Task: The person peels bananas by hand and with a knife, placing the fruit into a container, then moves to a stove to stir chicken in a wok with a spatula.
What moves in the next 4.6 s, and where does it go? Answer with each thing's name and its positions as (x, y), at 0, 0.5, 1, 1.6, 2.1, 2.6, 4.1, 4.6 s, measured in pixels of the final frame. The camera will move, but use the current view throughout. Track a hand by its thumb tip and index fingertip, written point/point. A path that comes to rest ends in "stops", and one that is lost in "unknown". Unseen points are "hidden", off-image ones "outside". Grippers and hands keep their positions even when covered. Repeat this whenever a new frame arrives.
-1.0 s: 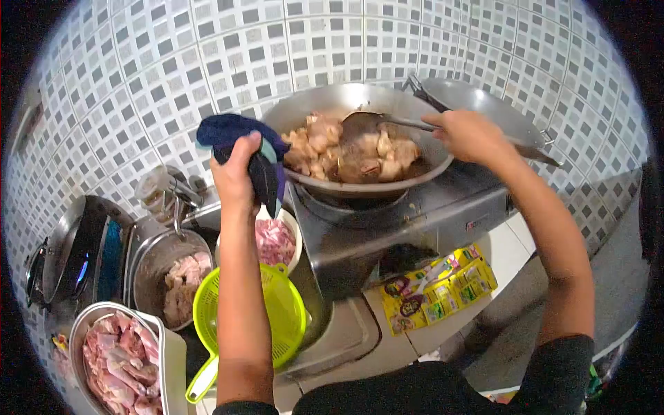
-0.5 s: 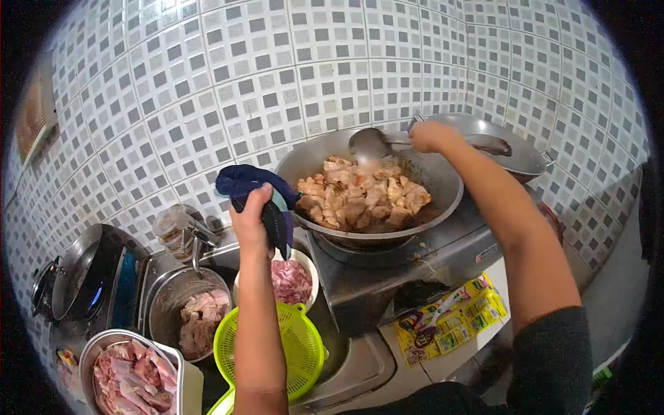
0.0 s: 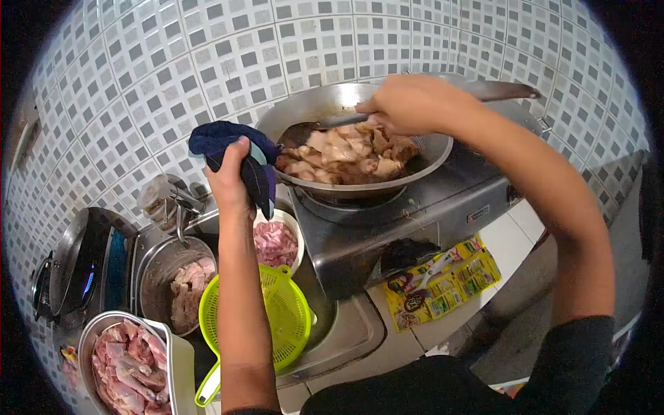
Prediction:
long metal spatula: (382, 110) (433, 108) (467, 124) (407, 127) (443, 91) (388, 113) (419, 139) (423, 83)
right hand: (380, 121)/(370, 112) (492, 131)/(469, 105) (549, 157)/(536, 132) (435, 136)/(415, 121) (450, 94)/(448, 89) (388, 113)/(398, 119) (458, 149)/(436, 133) (433, 87)/(427, 81)

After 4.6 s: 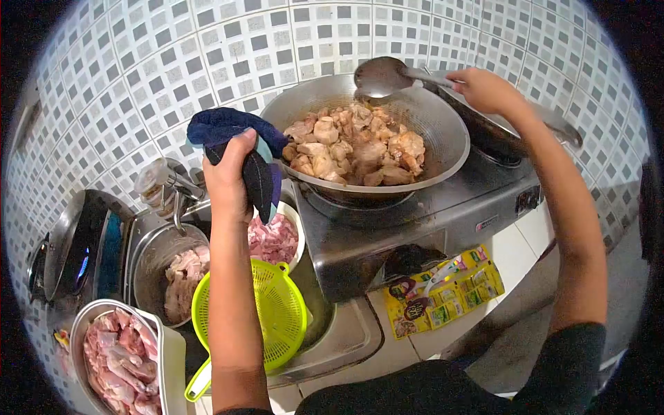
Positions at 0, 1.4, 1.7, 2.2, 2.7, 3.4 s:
long metal spatula: (444, 82) (463, 131) (504, 152) (419, 131) (440, 90) (385, 117)
left hand: (245, 131)/(249, 135) (250, 132)/(253, 135) (250, 132)/(254, 134) (249, 131)/(254, 134) (251, 133)/(253, 135) (263, 131)/(256, 133)
right hand: (455, 88)/(448, 80) (519, 165)/(509, 138) (563, 178)/(554, 152) (444, 141)/(427, 124) (442, 90)/(443, 88) (401, 123)/(391, 108)

